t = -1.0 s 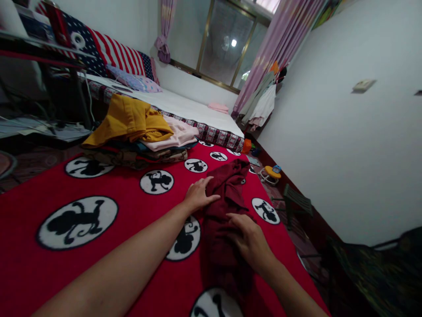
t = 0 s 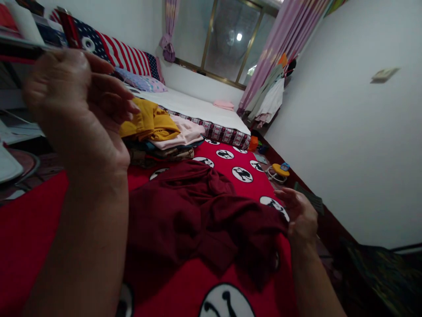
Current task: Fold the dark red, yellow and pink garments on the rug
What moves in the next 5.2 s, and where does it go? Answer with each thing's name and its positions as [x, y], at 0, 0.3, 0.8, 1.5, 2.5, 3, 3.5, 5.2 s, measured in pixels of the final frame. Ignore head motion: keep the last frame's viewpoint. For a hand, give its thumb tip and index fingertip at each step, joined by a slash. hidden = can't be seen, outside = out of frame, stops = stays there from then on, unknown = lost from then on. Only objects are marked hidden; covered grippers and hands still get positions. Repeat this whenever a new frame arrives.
dark red sweatshirt: [201, 220] [199, 218] [203, 219] [202, 224] [216, 229] [215, 228] [226, 190] [218, 241]
left hand: [31, 41]/[110, 73] [200, 147]/[205, 141] [195, 160]/[199, 158] [205, 177]/[203, 150] unknown
right hand: [293, 194]/[281, 190] [244, 209]/[249, 195] [246, 215]/[245, 212] [248, 220]/[243, 217] [300, 252]/[291, 245] [265, 224]/[263, 219] [288, 166]/[291, 159] [299, 302]/[274, 267]

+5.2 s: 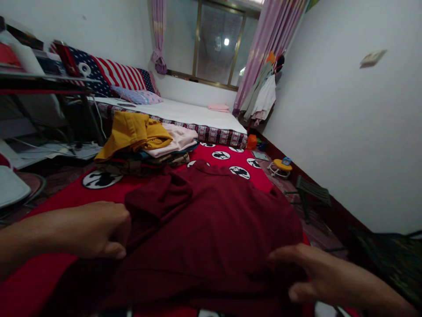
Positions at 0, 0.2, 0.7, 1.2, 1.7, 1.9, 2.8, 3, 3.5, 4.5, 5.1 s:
dark red sweatshirt: [211, 238] [213, 239] [198, 231] [197, 231] [208, 226] [206, 228] [210, 214] [209, 214] [212, 204] [216, 207] [213, 209]
left hand: [119, 244]/[119, 247] [188, 238]/[197, 238] [153, 198]/[156, 181] [163, 170]/[173, 167] [177, 168]/[176, 168] [176, 164]/[175, 164] [202, 168]/[201, 161] [203, 169]/[201, 162] [199, 190]/[198, 179] [201, 197]/[202, 187] [117, 248]/[149, 226]
right hand: [296, 291]/[271, 260] [249, 221]/[240, 213] [221, 206]/[217, 202] [222, 205]/[218, 202] [245, 191]/[253, 182] unknown

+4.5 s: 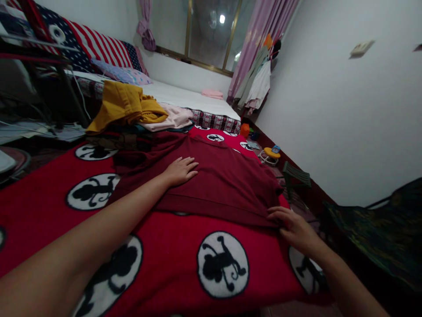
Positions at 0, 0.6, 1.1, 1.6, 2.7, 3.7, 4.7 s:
dark red sweatshirt: [211, 180] [208, 180] [210, 175] [206, 196] [198, 192] [217, 198] [220, 195]
left hand: [197, 172]/[198, 164] [121, 208]/[150, 191] [120, 184]/[142, 187] [125, 195]/[123, 198] [101, 123]/[97, 115] [152, 222]/[152, 207] [178, 197]/[182, 190]
right hand: [287, 228]/[269, 219] [278, 226]/[262, 214] [280, 207]/[273, 205] [261, 217]/[254, 208] [208, 188]/[205, 190] [212, 185]/[216, 167] [225, 151]/[227, 152]

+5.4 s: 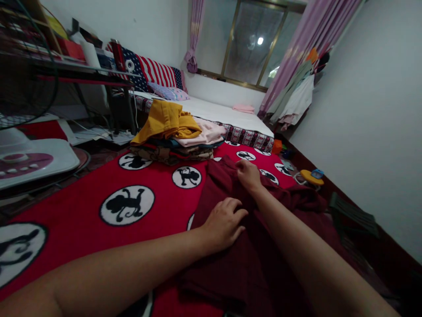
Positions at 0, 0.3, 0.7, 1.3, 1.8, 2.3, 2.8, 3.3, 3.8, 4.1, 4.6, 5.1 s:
dark red sweatshirt: [257, 233] [253, 221] [253, 217] [251, 221] [264, 236] [262, 234] [263, 239] [268, 239] [269, 241] [266, 245] [257, 238] [250, 238]
left hand: [245, 227]/[249, 216] [243, 233]/[249, 213] [248, 233]/[242, 202] [248, 232]/[241, 205] [247, 231]/[239, 201] [248, 232]/[240, 204] [247, 231]/[242, 205] [247, 230]/[242, 205] [246, 228]/[241, 204] [236, 200]/[236, 190] [201, 159]/[202, 165] [207, 175]/[207, 162]
right hand: [240, 168]/[234, 165] [209, 159]/[212, 163] [240, 155]/[239, 155] [218, 162]/[218, 160] [263, 190]/[269, 193] [258, 176]/[253, 173] [248, 181]/[244, 174] [305, 206]/[310, 204] [399, 194]/[400, 180] [372, 173]/[377, 161] [270, 181]/[267, 178] [278, 205]/[269, 199]

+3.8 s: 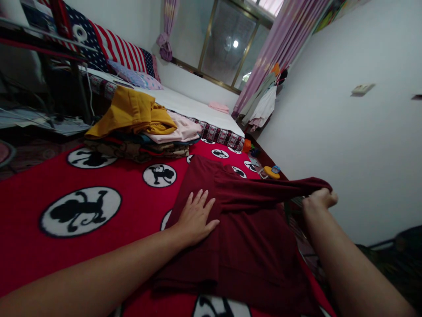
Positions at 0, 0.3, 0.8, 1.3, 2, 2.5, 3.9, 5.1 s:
dark red sweatshirt: [237, 229] [235, 232] [227, 227] [222, 229] [222, 229] [222, 230] [222, 228] [226, 228]
left hand: [218, 220]/[215, 199] [210, 196]/[210, 186] [176, 157]/[177, 162] [182, 173]/[182, 160] [169, 168]/[157, 170] [162, 161]/[163, 158] [193, 178]/[194, 168] [205, 187]/[210, 181]
right hand: [321, 183]/[322, 174] [307, 169]/[310, 160] [239, 177]/[237, 174] [245, 197]/[238, 193] [239, 218]/[239, 213] [243, 215]/[239, 212] [216, 185]/[222, 173] unknown

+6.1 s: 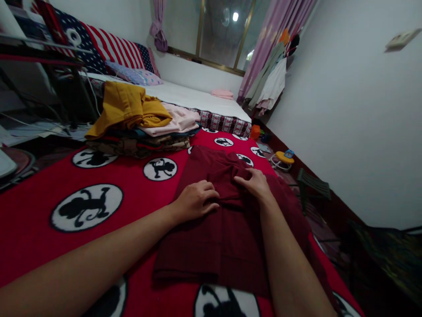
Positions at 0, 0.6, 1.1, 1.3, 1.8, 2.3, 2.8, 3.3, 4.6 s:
dark red sweatshirt: [231, 220] [231, 219] [231, 216] [230, 217] [231, 218] [232, 218] [235, 212] stops
left hand: [219, 205]/[219, 200] [217, 203]/[219, 203] [213, 202]/[215, 202] [216, 200]/[215, 200] [218, 205]/[223, 198] [214, 199]/[218, 199] [213, 205]/[218, 197] [218, 212]/[216, 184] [224, 217]/[219, 185]
right hand: [239, 175]/[244, 173] [237, 166]/[236, 162] [218, 157]/[215, 154] [229, 162]/[227, 158] [247, 176]/[251, 176] [246, 179]/[244, 172] [228, 254]/[197, 243] [238, 249]/[209, 245] [227, 163]/[228, 160]

